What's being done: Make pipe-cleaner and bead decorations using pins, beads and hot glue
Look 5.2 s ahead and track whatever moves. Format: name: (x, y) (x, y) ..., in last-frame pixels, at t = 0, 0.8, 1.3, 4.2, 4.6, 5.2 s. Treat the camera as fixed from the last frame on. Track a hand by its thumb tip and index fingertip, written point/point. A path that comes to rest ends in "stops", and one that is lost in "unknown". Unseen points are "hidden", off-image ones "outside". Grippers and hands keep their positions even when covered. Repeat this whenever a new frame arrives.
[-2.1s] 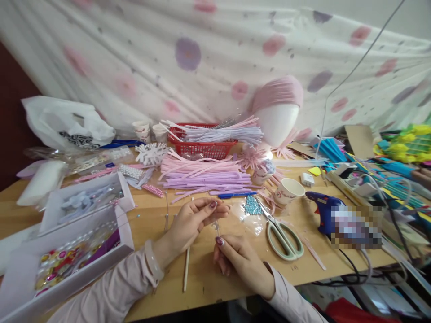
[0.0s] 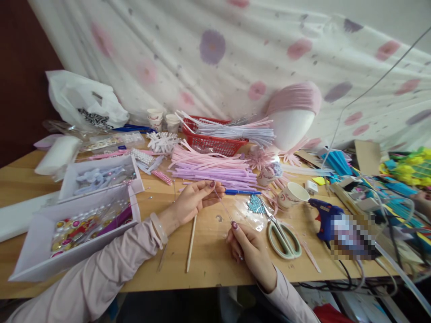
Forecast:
blue hot glue gun: (328, 217) (328, 217) (328, 217) hidden (288, 234) (288, 234)
thin wire pin: (218, 196) (218, 194) (218, 192) (228, 211) stops
left hand: (218, 184)/(220, 185) (219, 189)/(215, 190) (218, 188)/(215, 193) (222, 213)/(234, 209) (224, 214)/(233, 211) (227, 214)/(231, 209)
right hand: (233, 223)/(228, 242) (235, 224)/(234, 248) (224, 232)/(229, 255) unknown

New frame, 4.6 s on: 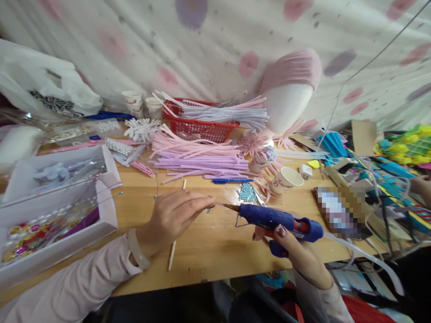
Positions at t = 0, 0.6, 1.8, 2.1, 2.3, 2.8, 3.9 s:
right hand: (271, 226)/(257, 238) (275, 226)/(265, 243) (278, 222)/(262, 238) (277, 224)/(266, 242) (277, 223)/(267, 241) (279, 224)/(260, 238) (281, 221)/(262, 237)

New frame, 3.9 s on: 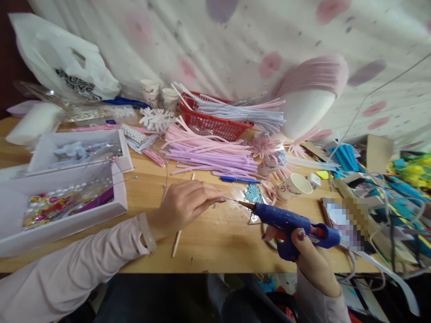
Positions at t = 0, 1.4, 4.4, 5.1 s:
blue hot glue gun: (293, 228) (289, 226) hidden (350, 231)
left hand: (221, 202)/(223, 198) (221, 205)/(228, 200) (227, 194)/(220, 202) (230, 197)/(223, 205)

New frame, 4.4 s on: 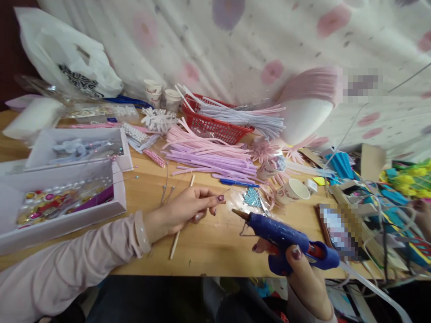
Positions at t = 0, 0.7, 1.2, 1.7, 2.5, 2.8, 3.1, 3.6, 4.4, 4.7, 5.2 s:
blue hot glue gun: hidden (343, 238) (321, 216) stops
thin wire pin: (222, 196) (224, 200) (224, 196) (224, 193) (264, 189) (270, 194) (291, 209) (290, 214) (271, 211) stops
left hand: (227, 196)/(220, 205) (230, 200)/(223, 208) (231, 200)/(221, 207) (232, 198)/(220, 202) (286, 190)/(270, 191) (285, 193)/(281, 195) (320, 210)/(298, 205) (260, 212)/(268, 212) (231, 219)/(247, 216) (238, 225)/(250, 225) (233, 225)/(241, 226)

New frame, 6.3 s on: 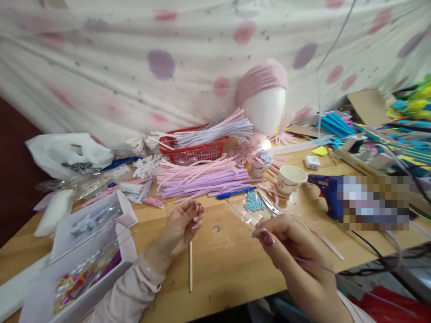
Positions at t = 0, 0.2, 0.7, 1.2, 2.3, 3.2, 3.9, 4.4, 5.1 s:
blue hot glue gun: (331, 193) (331, 193) (331, 193) (331, 193) (331, 193) (331, 193) (331, 193) (331, 193) (336, 186)
thin wire pin: (268, 237) (257, 243) (246, 238) (240, 240) (229, 235) (231, 234) (236, 226) (219, 210) (221, 214)
small blue pearl bead: hidden hidden (192, 204) (194, 207) (202, 216) (203, 222) hidden hidden hidden
left hand: (199, 204)/(200, 205) (194, 203)/(194, 207) (196, 200)/(193, 208) (197, 204)/(196, 211) (201, 211)/(201, 213) (196, 205)/(202, 204) (240, 221)/(248, 223) (223, 208)/(228, 216) (221, 215)/(228, 215)
right hand: (259, 233)/(254, 239) (244, 234)/(243, 248) (240, 232)/(239, 244) (234, 236)/(234, 249) (230, 235)/(231, 248) (231, 231)/(233, 246) (228, 230)/(220, 238) (276, 229)/(276, 240) (322, 188)/(331, 194)

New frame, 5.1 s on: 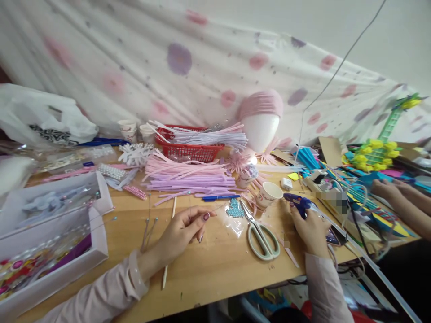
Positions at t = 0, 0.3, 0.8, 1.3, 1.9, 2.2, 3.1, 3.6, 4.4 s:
blue hot glue gun: (301, 206) (317, 203) (270, 224) (270, 226) (270, 228) (270, 228) (267, 228) (268, 229) (293, 221)
small blue pearl bead: hidden (200, 230) (187, 227) (185, 230) (180, 222) (181, 223) (183, 242) (185, 235) hidden
left hand: (210, 214)/(214, 216) (207, 215)/(210, 216) (202, 213)/(205, 216) (202, 214)/(203, 217) (204, 215)/(206, 219) (205, 216)/(207, 221) (204, 217)/(209, 216) (204, 216)/(208, 215) (208, 214)/(207, 216)
right hand: (291, 206)/(295, 212) (303, 203)/(304, 208) (267, 223)/(258, 236) unknown

